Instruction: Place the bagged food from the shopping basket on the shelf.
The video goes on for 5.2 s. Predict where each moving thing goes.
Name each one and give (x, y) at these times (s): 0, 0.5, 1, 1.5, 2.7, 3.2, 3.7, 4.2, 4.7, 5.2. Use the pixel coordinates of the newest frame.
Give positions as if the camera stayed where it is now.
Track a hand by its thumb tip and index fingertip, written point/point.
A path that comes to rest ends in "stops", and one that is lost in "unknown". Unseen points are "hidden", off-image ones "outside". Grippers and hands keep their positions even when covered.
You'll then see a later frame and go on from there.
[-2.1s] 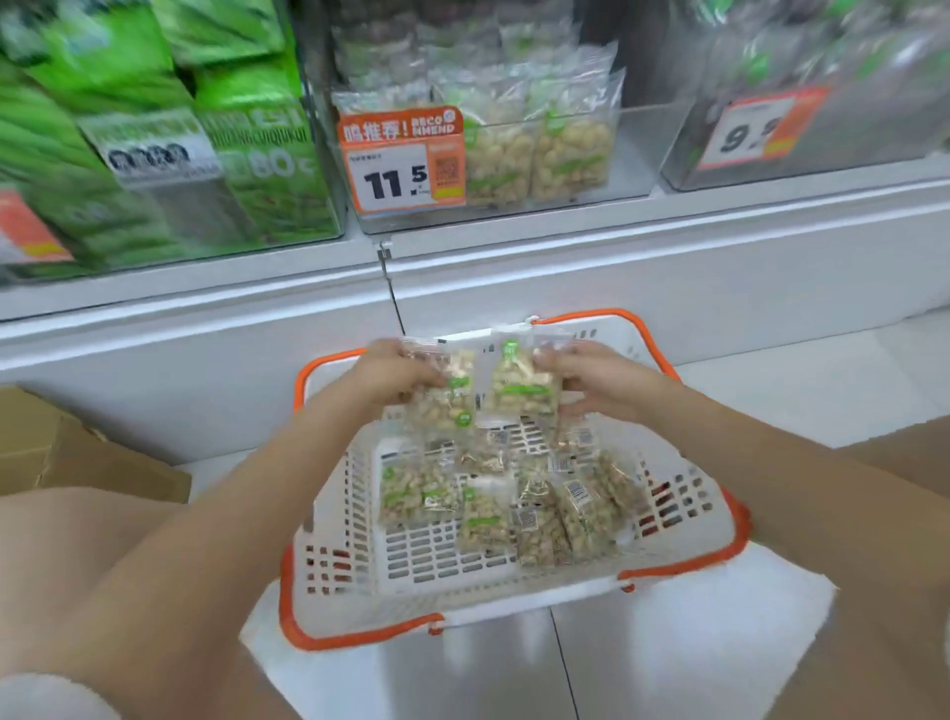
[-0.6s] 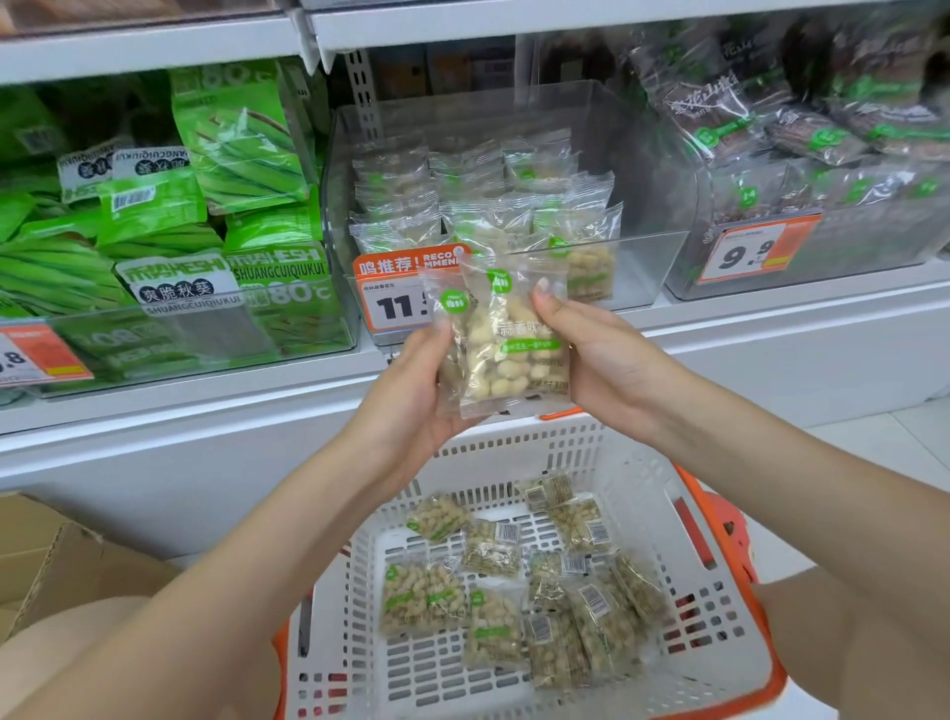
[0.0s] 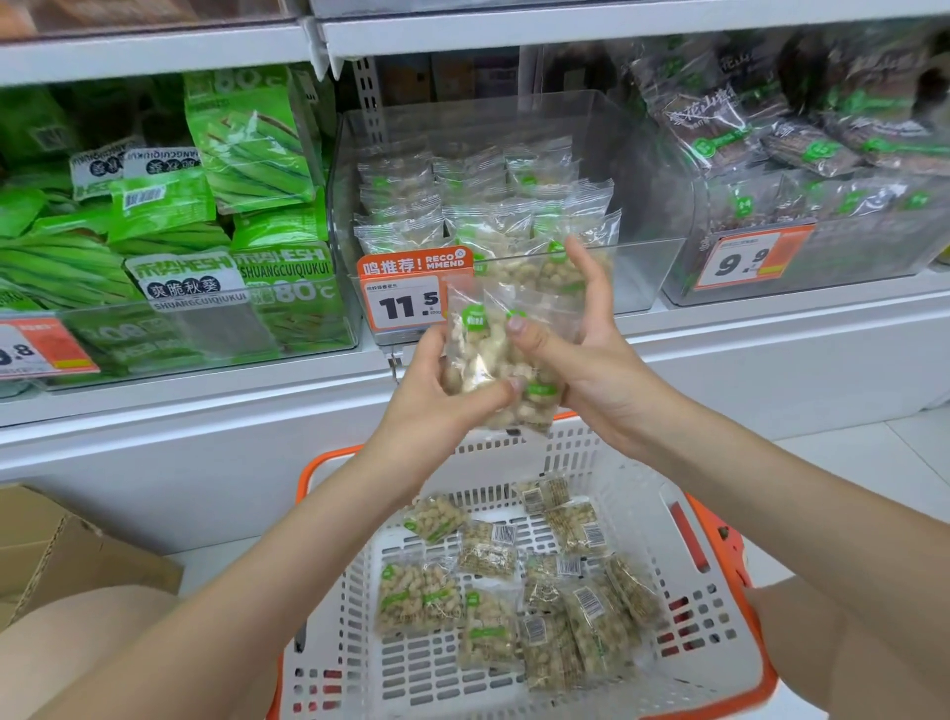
clear peanut bag with green label: (531, 361) (518, 376) (491, 366) (542, 248) (395, 125) (391, 124) (394, 133) (394, 145) stops
clear peanut bag with green label: (475, 349) (473, 365) (444, 356) (497, 234) hidden hidden hidden hidden hidden hidden
clear peanut bag with green label: (598, 626) (598, 626) (598, 626) (598, 626) (598, 626) (598, 626) (598, 626) (598, 626) (598, 626) (596, 593)
left hand: (520, 383)/(491, 335) (569, 415)/(506, 350) (515, 400)/(483, 343) (405, 234)/(403, 230) (401, 293)/(408, 241) (404, 294)/(411, 244) (409, 299)/(414, 246) (461, 441)/(446, 406) (480, 631)/(459, 632) (496, 634)/(461, 624)
right hand: (503, 320)/(548, 237) (494, 336)/(563, 249) (496, 419)/(492, 308) (531, 299)/(554, 193) (394, 172)/(418, 85) (394, 171)/(404, 63) (402, 174)/(422, 71) (531, 453)/(531, 419) (572, 637)/(598, 578) (588, 587)/(610, 572)

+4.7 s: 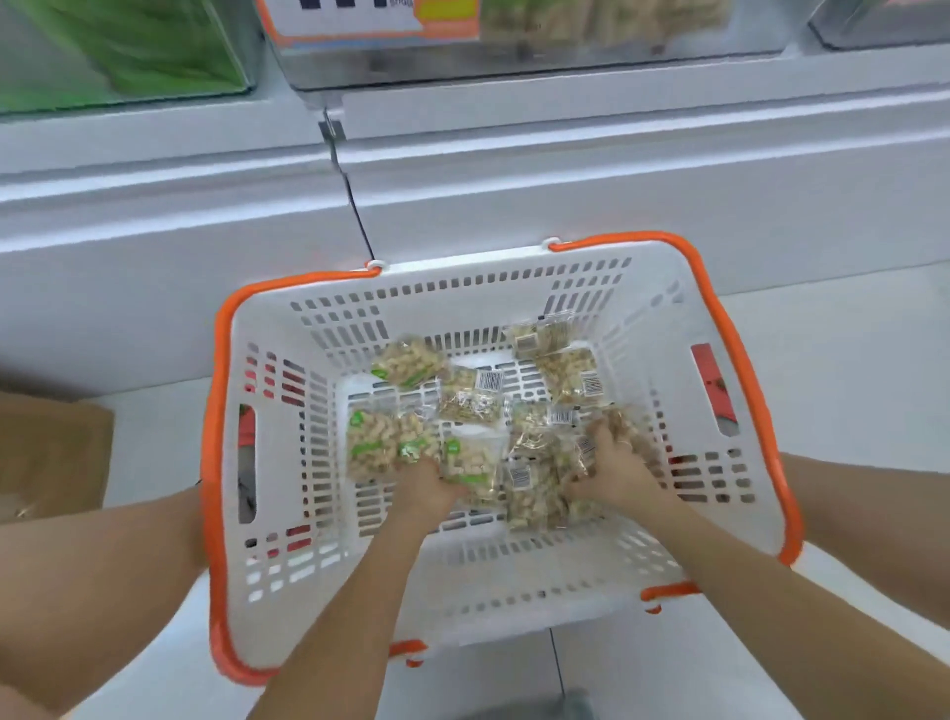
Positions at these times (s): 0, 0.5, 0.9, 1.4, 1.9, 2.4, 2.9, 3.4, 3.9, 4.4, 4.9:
clear peanut bag with green label: (471, 465) (477, 469) (477, 472) (524, 478) (618, 38) hidden hidden hidden hidden hidden hidden
clear peanut bag with green label: (582, 472) (589, 446) (576, 452) (609, 458) (679, 117) outside outside outside outside outside outside
left hand: (463, 483)/(442, 487) (480, 484)/(442, 474) (477, 489)/(446, 463) (531, 367)/(536, 332) (620, 196)/(555, 88) (586, 87)/outside (580, 81)/outside outside outside outside outside
right hand: (561, 489)/(592, 431) (584, 442)/(607, 426) (575, 447)/(575, 430) (568, 436)/(509, 296) (594, 84)/outside (557, 163)/outside (536, 142)/outside outside outside outside outside

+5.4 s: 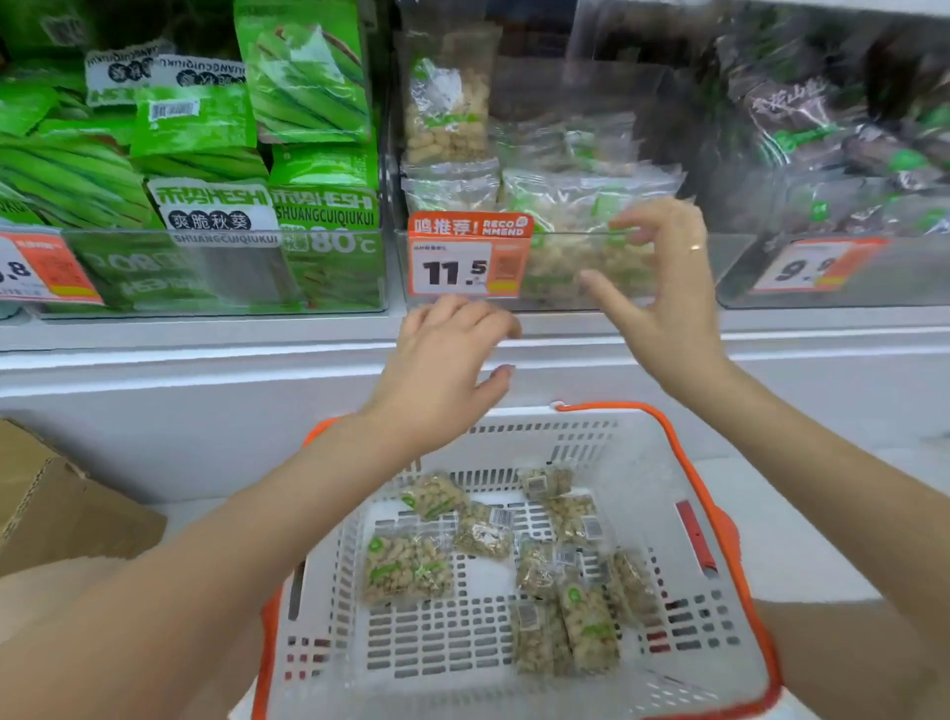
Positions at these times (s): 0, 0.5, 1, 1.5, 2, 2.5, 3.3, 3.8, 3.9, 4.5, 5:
clear peanut bag with green label: (416, 567) (423, 562) (415, 570) (437, 592) (472, 562) (501, 469) (460, 297) hidden hidden hidden hidden
clear peanut bag with green label: (588, 625) (588, 625) (576, 621) (548, 615) (543, 588) (556, 498) (518, 301) (570, 119) (542, 96) (451, 140) (452, 144)
left hand: (507, 357)/(511, 330) (414, 578)/(403, 552) (427, 590)/(381, 575) (443, 616)/(410, 607) (458, 568)/(449, 564) (541, 492)/(511, 469) (535, 337)/(504, 272) (473, 270)/(463, 274) (484, 287)/(465, 277) (484, 288)/(462, 269) (482, 294)/(458, 265)
right hand: (586, 267)/(611, 227) (583, 601)/(598, 563) (563, 621)/(605, 592) (530, 604)/(564, 586) (521, 570)/(542, 553) (534, 460)/(541, 429) (511, 365)/(511, 241) (539, 183)/(584, 61) (514, 151)/(550, 31) (447, 193)/(433, 74) (448, 193)/(443, 80)

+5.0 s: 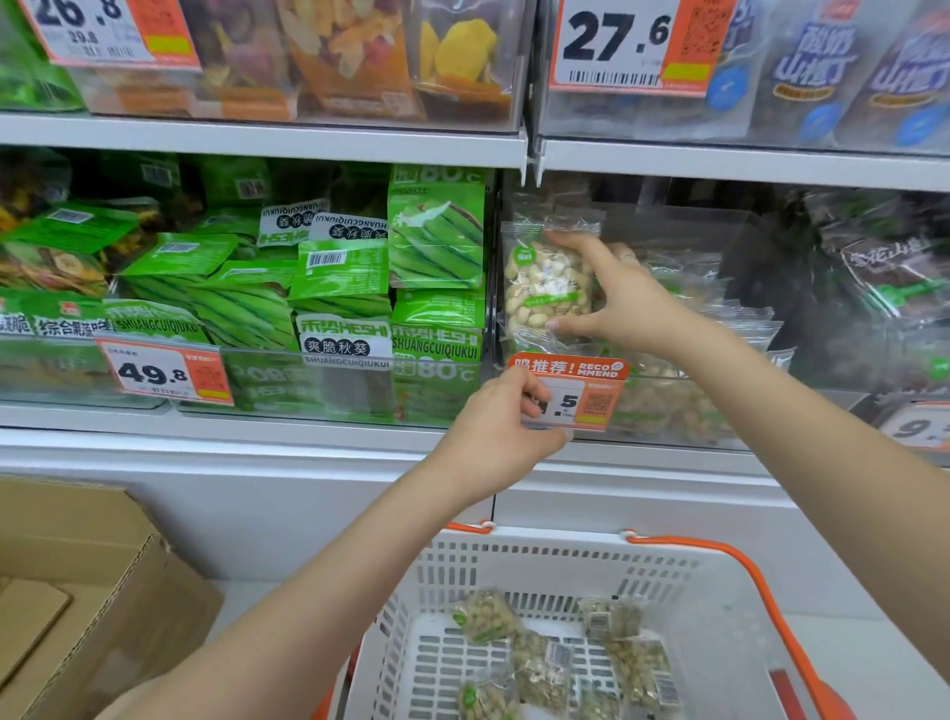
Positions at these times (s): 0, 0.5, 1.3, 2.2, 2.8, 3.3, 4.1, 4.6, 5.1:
clear peanut bag with green label: (487, 702) (487, 702) outside (507, 616) (573, 499) (582, 430) (618, 373) hidden hidden
clear peanut bag with green label: (542, 668) (542, 668) (531, 655) (560, 676) (659, 552) (653, 454) (703, 413) (682, 231) (617, 214)
left hand: (572, 427)/(550, 396) (531, 488)/(515, 451) (517, 719)/outside (570, 638)/(556, 618) (715, 622)/(648, 509) (683, 499)/(643, 438) (667, 444)/(631, 403) (568, 418)/(582, 339) (543, 410)/(576, 336)
right hand: (541, 325)/(545, 231) (678, 435)/(706, 423) (527, 679)/(547, 628) (561, 665)/(550, 600) (664, 622)/(673, 484) (629, 533)/(665, 398) (679, 480)/(734, 370) (664, 263)/(711, 187) (594, 248)/(631, 169)

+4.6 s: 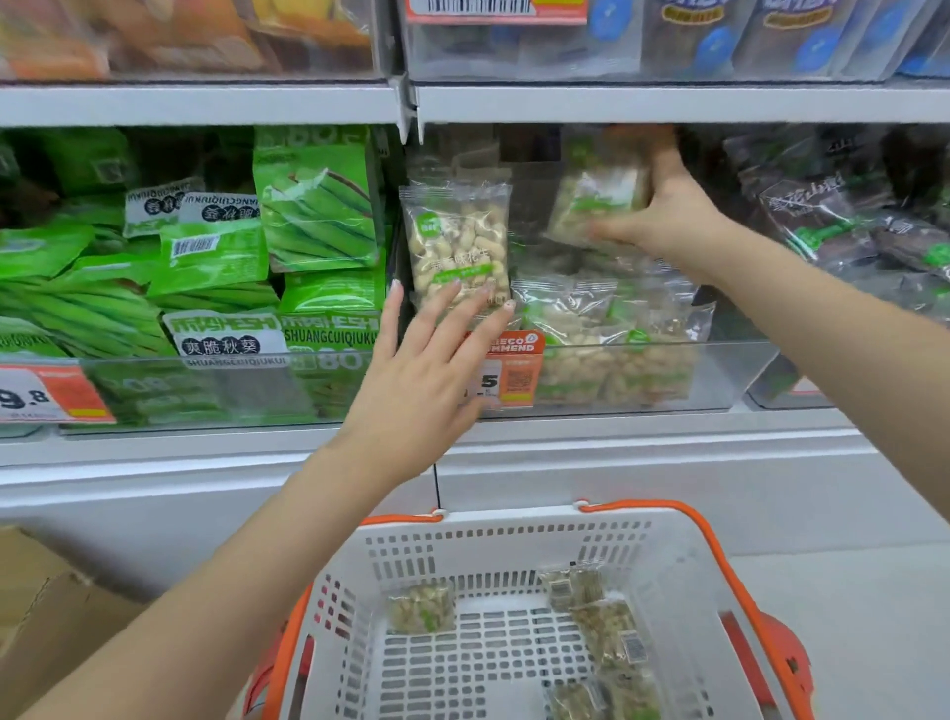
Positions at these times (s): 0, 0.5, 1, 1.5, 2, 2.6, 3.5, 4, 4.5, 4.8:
clear peanut bag with green label: (600, 187) (536, 174) (535, 176) stops
clear peanut bag with green label: (422, 607) (422, 607) (422, 607) (422, 607) (425, 607) (429, 606) (460, 610) (460, 551) (509, 610) (499, 552)
clear peanut bag with green label: (572, 588) (572, 588) (572, 588) (572, 588) (572, 588) (573, 583) (542, 600) (536, 573) (589, 585) (567, 518)
left hand: (488, 397)/(496, 311) (466, 391)/(490, 310) (469, 388)/(489, 308) (489, 405)/(500, 302) (500, 591)/(494, 540) (412, 616)/(398, 589) (461, 610)/(442, 588) (479, 510)/(489, 523) (576, 564)/(568, 575) (551, 527)/(536, 491)
right hand: (580, 223)/(622, 137) (513, 212)/(545, 124) (527, 220)/(535, 136) (587, 225)/(604, 166) (608, 614)/(605, 592) (576, 595)/(604, 563) (533, 613)/(549, 594) (514, 650)/(510, 534) (607, 588)/(552, 504) (611, 565)/(583, 471)

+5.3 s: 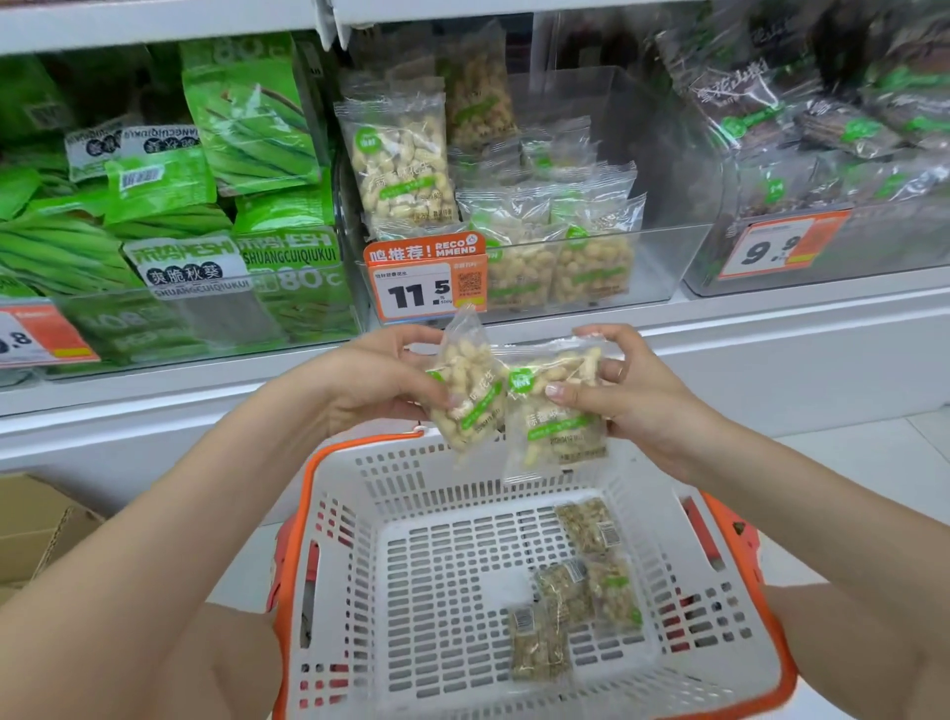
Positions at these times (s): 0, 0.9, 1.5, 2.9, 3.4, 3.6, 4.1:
clear peanut bag with green label: (468, 386) (476, 368) (483, 399) hidden hidden hidden hidden
clear peanut bag with green label: (555, 407) (541, 381) (535, 408) (486, 108) (487, 113) (500, 119) (500, 119)
left hand: (461, 419)/(467, 353) (550, 392)/(502, 353) (567, 434)/(527, 365) (454, 279)/(438, 223) (444, 274)/(435, 218) (435, 284)/(428, 221) (503, 437)/(499, 400)
right hand: (546, 386)/(565, 335) (548, 355)/(571, 293) (526, 457)/(519, 343) (479, 157)/(490, 65) (471, 158)/(479, 38) (510, 170)/(535, 39) (576, 398)/(580, 338)

